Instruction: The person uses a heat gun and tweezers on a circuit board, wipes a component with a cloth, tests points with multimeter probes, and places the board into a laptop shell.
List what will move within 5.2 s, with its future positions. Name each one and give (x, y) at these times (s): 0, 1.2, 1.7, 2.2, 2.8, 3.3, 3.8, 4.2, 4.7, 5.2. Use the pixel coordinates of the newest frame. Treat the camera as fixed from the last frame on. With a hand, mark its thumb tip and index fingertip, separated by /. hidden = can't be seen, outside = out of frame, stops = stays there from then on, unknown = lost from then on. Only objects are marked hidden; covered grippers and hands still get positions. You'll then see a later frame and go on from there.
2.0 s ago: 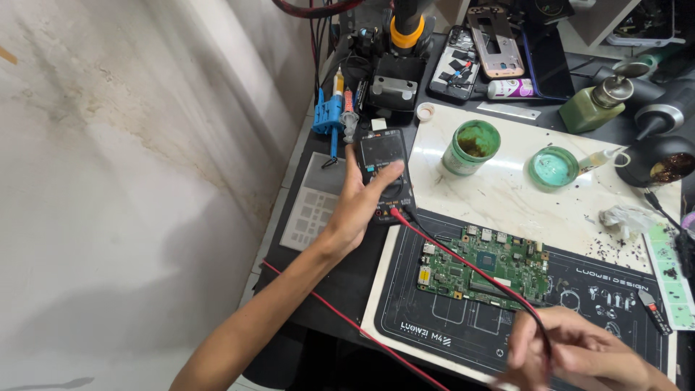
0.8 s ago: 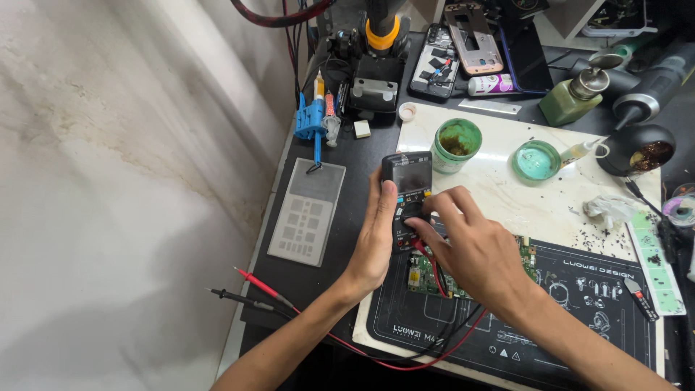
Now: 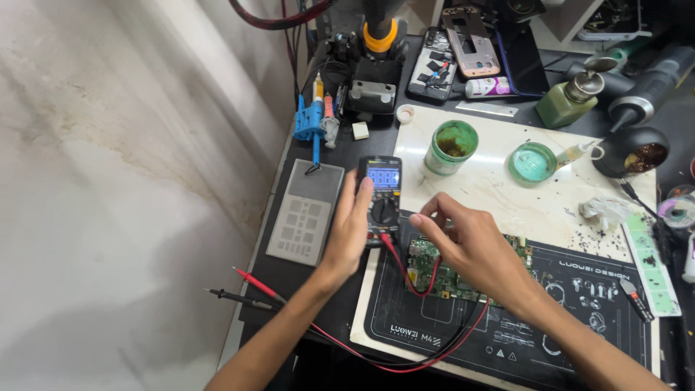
black digital multimeter: (380, 201) (371, 192) (363, 196) stops
red multimeter probe: (260, 286) (260, 286) (269, 299) (264, 282) (392, 230) (490, 267) (528, 316) (558, 317) (599, 310) (588, 311)
black multimeter probe: (237, 298) (237, 298) (237, 298) (237, 298) (241, 271) (312, 225) (439, 254) (475, 246) (510, 242) (502, 244)
left hand: (366, 182)/(376, 166) (379, 187)/(354, 157) (343, 190)/(327, 155) (275, 206)/(264, 161) (274, 304)/(281, 285) (334, 263)/(340, 239) (470, 267)/(468, 264) (501, 262)/(494, 268) (524, 262)/(528, 258) (517, 260)/(521, 260)
right hand: (414, 220)/(424, 228) (413, 263)/(420, 233) (302, 327)/(304, 296) (301, 318)/(295, 290) (434, 272)/(415, 261) (492, 304)/(513, 300) (510, 332)/(544, 353) (526, 336)/(559, 337) (555, 340)/(586, 331) (555, 332)/(584, 327)

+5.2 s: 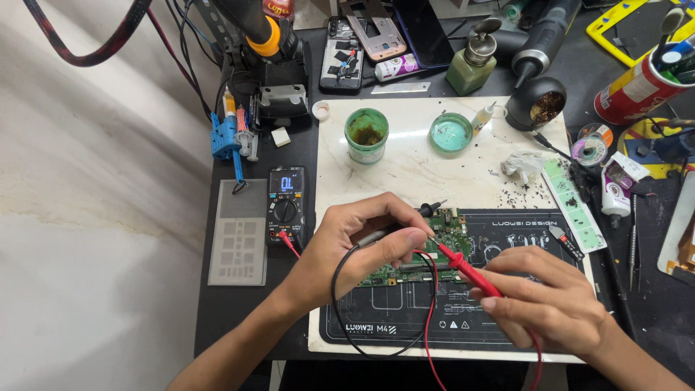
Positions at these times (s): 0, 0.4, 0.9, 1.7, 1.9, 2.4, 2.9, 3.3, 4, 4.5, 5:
red multimeter probe: (472, 276) (478, 278) (564, 217) (512, 214) (515, 215) (491, 214) (506, 220) (497, 221) (493, 224) (494, 223) (509, 223)
black multimeter probe: (391, 229) (388, 233) (363, 221) (428, 197) (425, 192) (411, 186) (398, 185) (401, 190) stops
left hand: (415, 239)/(423, 237) (415, 239)/(423, 240) (374, 272)/(384, 251) (428, 213)/(450, 187) (426, 198)/(443, 180) (407, 191)/(423, 188) (404, 192)/(408, 192) (405, 194)/(409, 195) (409, 196)/(411, 198) stops
right hand: (473, 295)/(489, 287) (486, 295)/(499, 295) (571, 248)/(603, 228) (498, 218)/(492, 193) (500, 220)/(487, 197) (481, 221)/(468, 200) (483, 225)/(473, 212) (474, 226)/(468, 218) (470, 230)/(464, 220) (472, 228)/(466, 219) (485, 221)/(484, 221)

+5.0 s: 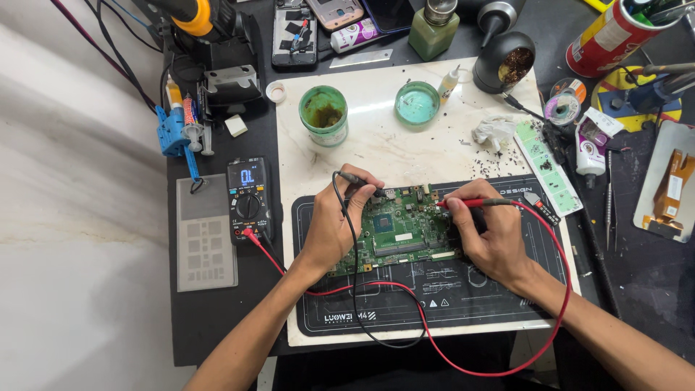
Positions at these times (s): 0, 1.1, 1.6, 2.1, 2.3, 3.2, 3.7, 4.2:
red multimeter probe: (474, 203) (457, 241) (428, 258) (430, 255) (431, 254) stops
right hand: (454, 200)/(453, 201) (430, 234)/(431, 224) (428, 257)/(412, 236) (428, 254)/(415, 235) stops

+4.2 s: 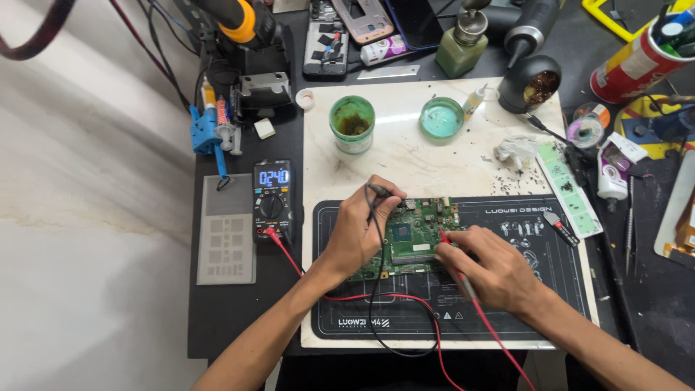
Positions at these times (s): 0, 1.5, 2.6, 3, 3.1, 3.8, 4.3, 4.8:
red multimeter probe: (456, 264) (470, 264) (472, 262) (471, 260) (472, 261) (474, 258) (484, 251) (483, 239)
black multimeter probe: (384, 193) (326, 186) (322, 179) (326, 182) (328, 182) (366, 199) (380, 195) (379, 199)
left hand: (397, 198)/(399, 197) (336, 188)/(335, 187) (329, 186)/(328, 179) (334, 189)/(334, 184) (334, 188)/(333, 182) (373, 205)/(381, 194) (395, 207)/(395, 198) (393, 209)/(394, 200)
right hand: (445, 260)/(439, 246) (455, 259)/(444, 244) (456, 256)/(448, 244) (457, 254)/(447, 242) (457, 254)/(447, 242) (459, 250)/(449, 238) (458, 241)/(462, 229) (456, 235)/(456, 226)

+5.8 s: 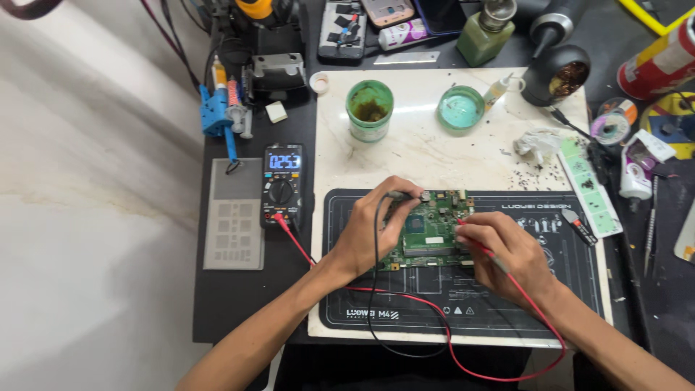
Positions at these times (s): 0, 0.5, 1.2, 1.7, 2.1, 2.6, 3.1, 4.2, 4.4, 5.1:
red multimeter probe: (480, 245) (480, 247) (481, 247) (508, 224) (508, 224) (509, 225) (506, 227) (488, 242) stops
right hand: (463, 239)/(463, 229) (463, 241)/(465, 230) (463, 241)/(464, 231) (484, 220)/(483, 215) (481, 220)/(481, 215) (480, 221)/(480, 216) (479, 221)/(480, 215) (466, 238)/(469, 223) (465, 236)/(463, 224) (460, 237)/(460, 226)

